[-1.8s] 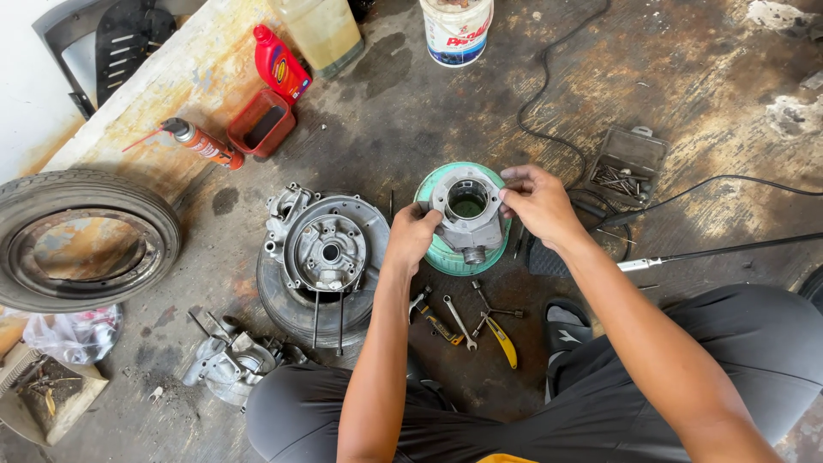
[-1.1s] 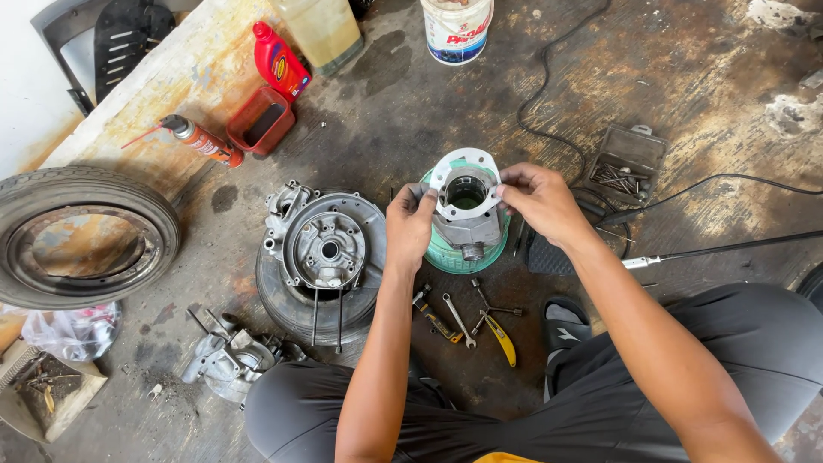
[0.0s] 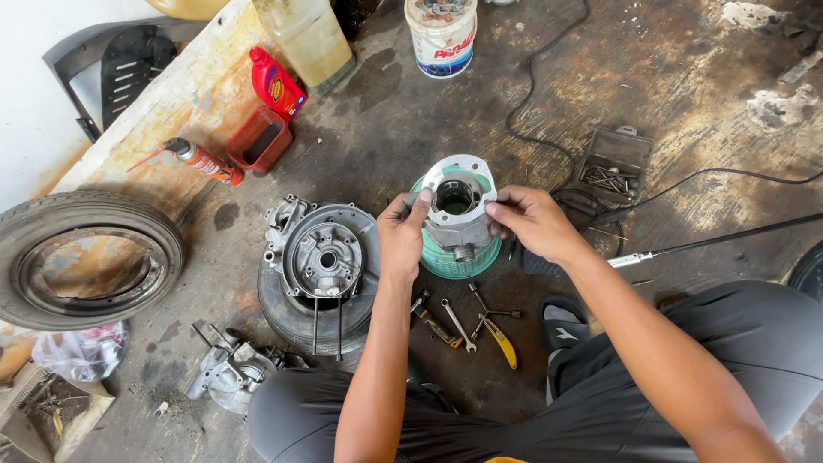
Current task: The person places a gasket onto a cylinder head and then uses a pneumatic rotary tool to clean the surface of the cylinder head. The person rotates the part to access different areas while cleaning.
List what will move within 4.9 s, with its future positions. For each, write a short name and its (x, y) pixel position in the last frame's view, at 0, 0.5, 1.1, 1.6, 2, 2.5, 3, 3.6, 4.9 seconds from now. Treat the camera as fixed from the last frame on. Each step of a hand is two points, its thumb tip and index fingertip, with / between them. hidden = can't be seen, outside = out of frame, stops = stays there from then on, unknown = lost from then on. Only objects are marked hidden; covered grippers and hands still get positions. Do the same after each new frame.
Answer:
silver ring gasket: (458, 190) (457, 191) (472, 207) (482, 195) (520, 180) (616, 218) (699, 310) (702, 316) (702, 316)
left hand: (429, 192)/(432, 203) (420, 192)/(429, 195) (451, 209)/(446, 210) (382, 193)/(395, 205) (499, 211)/(498, 216) (567, 221)/(566, 227) (669, 303)/(652, 297) (642, 298)/(634, 295) (438, 200)/(495, 188)
right hand: (491, 208)/(487, 211) (490, 211)/(489, 216) (507, 217)/(509, 215) (518, 210)/(520, 210) (551, 218)/(553, 224) (631, 261)/(619, 269) (729, 346)/(724, 348) (690, 363)/(688, 374) (561, 194)/(565, 183)

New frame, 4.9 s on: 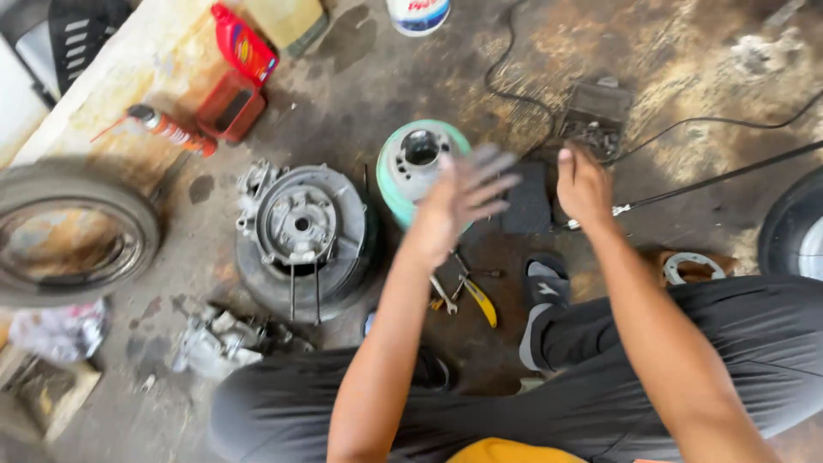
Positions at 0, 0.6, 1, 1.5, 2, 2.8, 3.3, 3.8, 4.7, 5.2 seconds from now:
grey metal cylinder head: (422, 159) (429, 168) (427, 160) (428, 171) (441, 165) (440, 158) (439, 153) (447, 166) (442, 150) (445, 155)
silver rotary tool with black hose: (602, 216) (602, 216) (602, 216) (605, 211) (592, 153) (548, 164) (565, 128) (537, 124) (543, 122) (537, 159)
left hand: (437, 149)/(495, 141) (461, 179)/(398, 145) (449, 169)/(392, 142) (452, 179)/(394, 143) (460, 172)/(404, 140) (464, 164)/(403, 133) (465, 190)/(403, 136) (458, 197)/(415, 131) (449, 175)/(419, 116) (477, 188)/(416, 140)
right hand: (562, 151)/(565, 142) (543, 165)/(536, 168) (564, 203)/(587, 215) (602, 208)/(620, 216) (617, 128)/(622, 134) (564, 159)/(585, 127) (578, 173)/(611, 144) (565, 164)/(569, 142) (561, 164)/(593, 136) (558, 181)/(590, 173)

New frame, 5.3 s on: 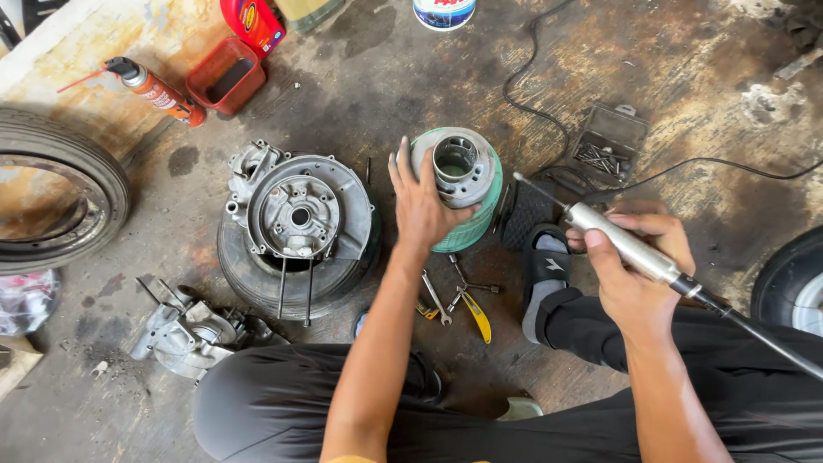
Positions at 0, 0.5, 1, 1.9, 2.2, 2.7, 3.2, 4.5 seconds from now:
silver rotary tool with black hose: (622, 243) (608, 272) (604, 260) (542, 272) (537, 267) (535, 260) (529, 248) (523, 241)
left hand: (478, 210)/(432, 148) (422, 150)/(392, 166) (460, 163)/(412, 148) (460, 164)/(423, 118) (467, 164)/(429, 113) (469, 164)/(434, 111) (472, 164)/(435, 110) (475, 169)/(438, 110)
right hand: (592, 236)/(620, 223) (572, 270)/(582, 234) (570, 253)/(577, 226) (510, 259)/(511, 237) (509, 263)/(517, 229) (510, 257)/(516, 226) (498, 243)/(509, 216) (497, 230)/(503, 211)

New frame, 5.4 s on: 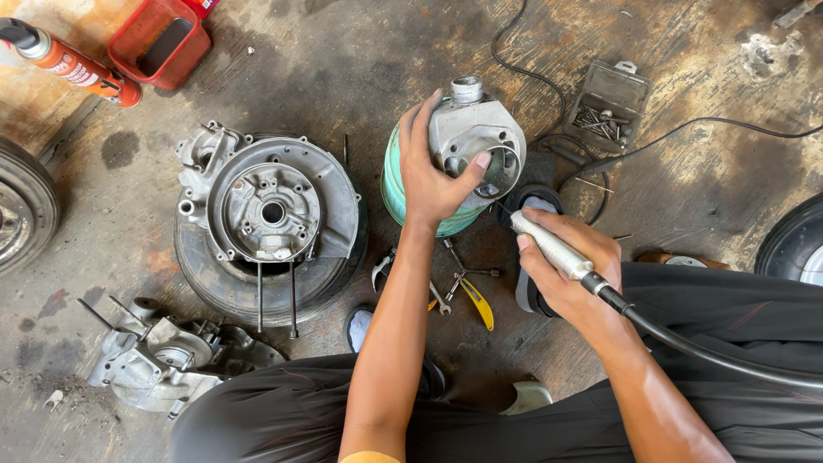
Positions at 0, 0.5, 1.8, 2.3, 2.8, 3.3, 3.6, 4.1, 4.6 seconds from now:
grey metal cylinder head: (477, 150) (477, 150) (476, 146) (476, 140) stops
left hand: (490, 161)/(440, 94) (490, 160)/(441, 93) (486, 154)/(438, 93) (482, 142)/(435, 84) stops
right hand: (522, 234)/(526, 215) (522, 230)/(527, 208) (527, 239)/(530, 209) (529, 236)/(535, 203) stops

